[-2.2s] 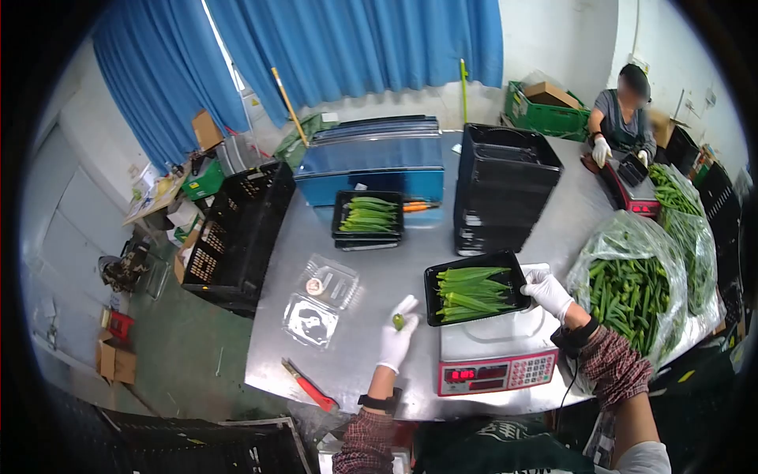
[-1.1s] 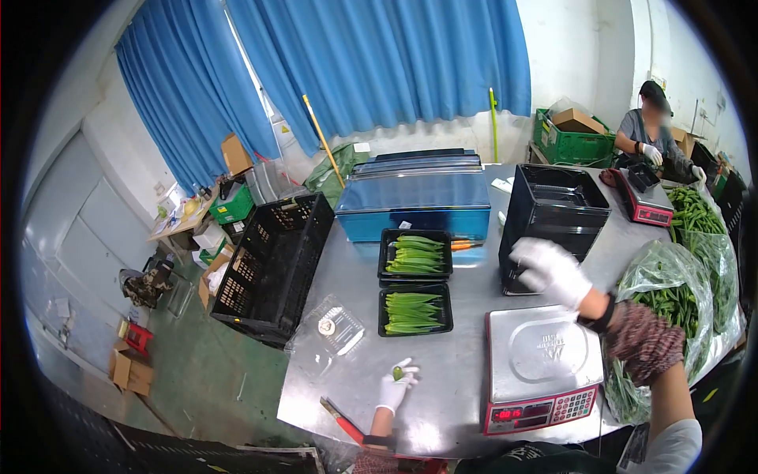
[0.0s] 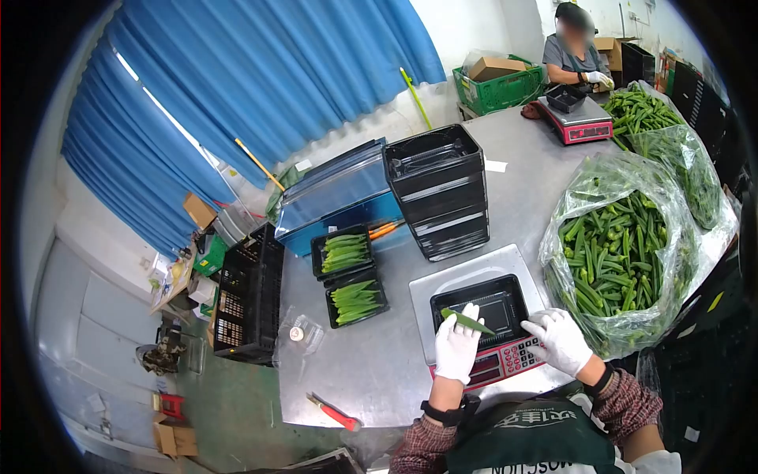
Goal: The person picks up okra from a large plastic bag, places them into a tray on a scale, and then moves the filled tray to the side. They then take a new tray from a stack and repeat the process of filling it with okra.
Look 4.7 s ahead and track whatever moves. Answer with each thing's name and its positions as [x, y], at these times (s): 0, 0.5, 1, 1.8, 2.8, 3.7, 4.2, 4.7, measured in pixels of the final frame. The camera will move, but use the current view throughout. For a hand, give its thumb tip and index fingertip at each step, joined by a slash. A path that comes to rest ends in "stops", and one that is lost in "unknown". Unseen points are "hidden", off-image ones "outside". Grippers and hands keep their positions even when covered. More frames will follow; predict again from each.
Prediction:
left hand: [452, 319]/[459, 312] [377, 318]/[368, 302] [361, 306]/[360, 290] [360, 298]/[356, 284] [362, 299]/[364, 272] [357, 293]/[350, 272] [352, 287]/[344, 272] [344, 285]/[337, 274]
right hand: [532, 351]/[526, 325] [565, 345]/[564, 328] [556, 345]/[554, 330] [545, 346]/[543, 332] [538, 356]/[539, 343] [540, 364]/[542, 352] unknown

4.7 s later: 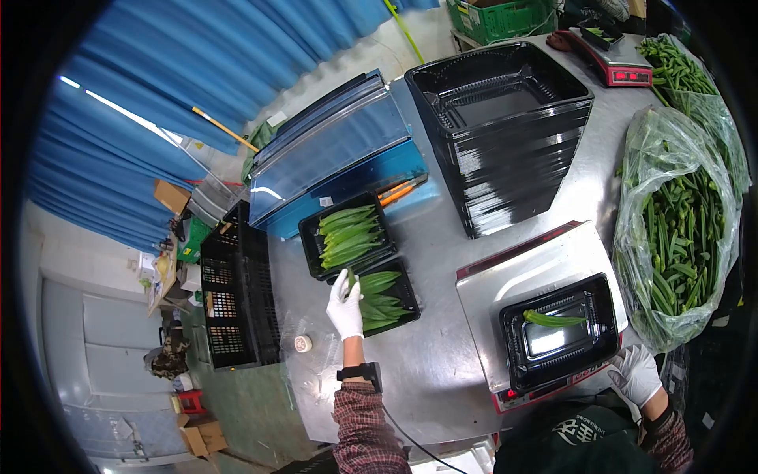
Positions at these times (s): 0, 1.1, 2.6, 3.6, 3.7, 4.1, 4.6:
single okra pod: [351, 283] [643, 387] hidden hidden hidden hidden hidden
left hand: [356, 284]/[343, 269] [638, 391]/[631, 343] [371, 318]/[338, 293] [645, 389]/[651, 350] [668, 378]/[670, 343] [674, 300]/[684, 298] [687, 315]/[694, 287]
right hand: [612, 376]/[615, 363] [637, 407]/[642, 383] [608, 346]/[617, 313] [661, 241]/[658, 238] [665, 244]/[664, 242] [706, 304]/[704, 285] [719, 330]/[729, 314]

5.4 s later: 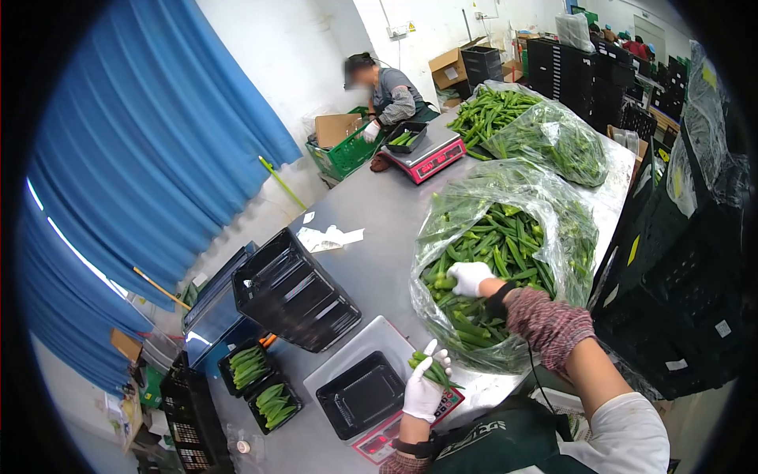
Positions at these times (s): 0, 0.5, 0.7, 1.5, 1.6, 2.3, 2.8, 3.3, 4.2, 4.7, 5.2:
bunch of okra pods: [431, 369] [463, 347] [452, 350] [439, 367] [437, 367] [447, 367] [446, 376] [451, 376] [425, 378] [353, 385] [372, 401]
left hand: [430, 360]/[434, 342] [447, 338]/[463, 321] [434, 342]/[451, 328] [433, 352]/[439, 338] [432, 352]/[438, 338] [441, 349]/[456, 332] [434, 364]/[447, 343] [437, 366]/[452, 348] [396, 367]/[416, 348] [339, 399]/[346, 378] [362, 406]/[350, 390]
right hand: [455, 290]/[453, 277] [463, 321]/[446, 311] [470, 308]/[455, 299] [427, 275]/[422, 270] [427, 273]/[423, 268] [486, 317]/[462, 311] [485, 357]/[461, 348] [462, 365]/[469, 346] [452, 391]/[443, 332] [370, 403]/[343, 368] [397, 342]/[393, 336]

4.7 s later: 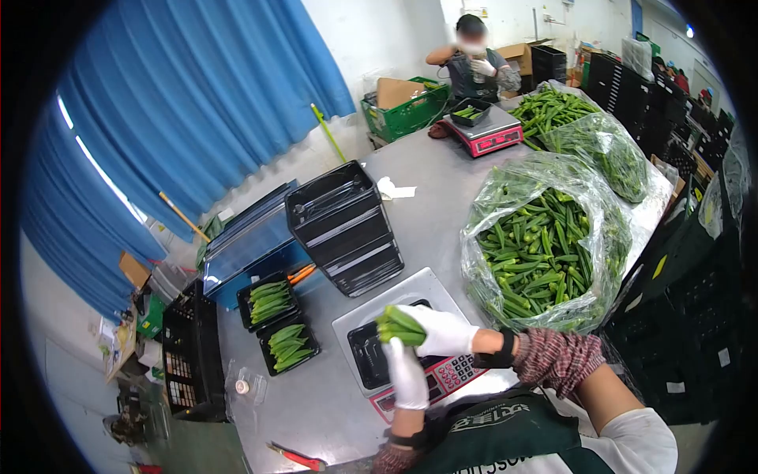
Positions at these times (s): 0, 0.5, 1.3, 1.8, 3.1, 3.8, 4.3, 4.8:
bunch of okra pods: [402, 326] [408, 351] [401, 355] [401, 355] [401, 355] [401, 355] [401, 355] hidden
bunch of okra pods: hidden hidden hidden [514, 301] [508, 311] [512, 319] [450, 322] [408, 345]
left hand: [384, 339]/[393, 320] [396, 355]/[388, 336] [516, 328]/[517, 308] [519, 283]/[534, 285] [517, 297]/[517, 281] [515, 310]/[524, 297] [444, 323]/[453, 307] [397, 355]/[386, 333]
right hand: [415, 348]/[395, 306] [451, 291]/[447, 285] [534, 255]/[531, 253] [542, 313]/[534, 305] [547, 275]/[543, 259] [564, 300]/[557, 277] [464, 343]/[456, 297] [441, 305]/[429, 291]

